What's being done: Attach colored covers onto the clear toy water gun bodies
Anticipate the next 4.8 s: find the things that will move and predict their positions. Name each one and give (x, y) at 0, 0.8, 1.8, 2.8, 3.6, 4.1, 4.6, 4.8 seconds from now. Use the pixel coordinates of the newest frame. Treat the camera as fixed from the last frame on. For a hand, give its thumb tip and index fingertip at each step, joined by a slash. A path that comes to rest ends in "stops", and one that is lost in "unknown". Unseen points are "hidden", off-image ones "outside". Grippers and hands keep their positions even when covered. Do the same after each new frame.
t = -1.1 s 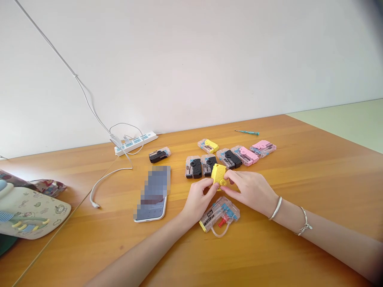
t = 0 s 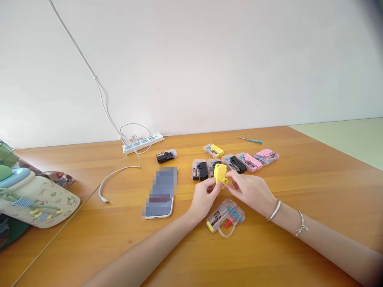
yellow plastic water gun cover: (221, 174) (226, 181) (225, 181) (222, 180) (226, 187) (224, 188) (221, 187) (220, 187)
left hand: (221, 183)/(215, 193) (226, 187)/(224, 200) (225, 187)/(226, 199) (223, 186)/(218, 199) (220, 188)/(228, 192) (225, 186)/(228, 190) (221, 184)/(217, 195) (220, 184)/(217, 195)
right hand: (227, 182)/(229, 181) (232, 191)/(235, 188) (234, 189)/(233, 185) (231, 182)/(230, 186) (235, 183)/(226, 181) (232, 184)/(227, 183) (227, 184)/(229, 185) (226, 184)/(229, 186)

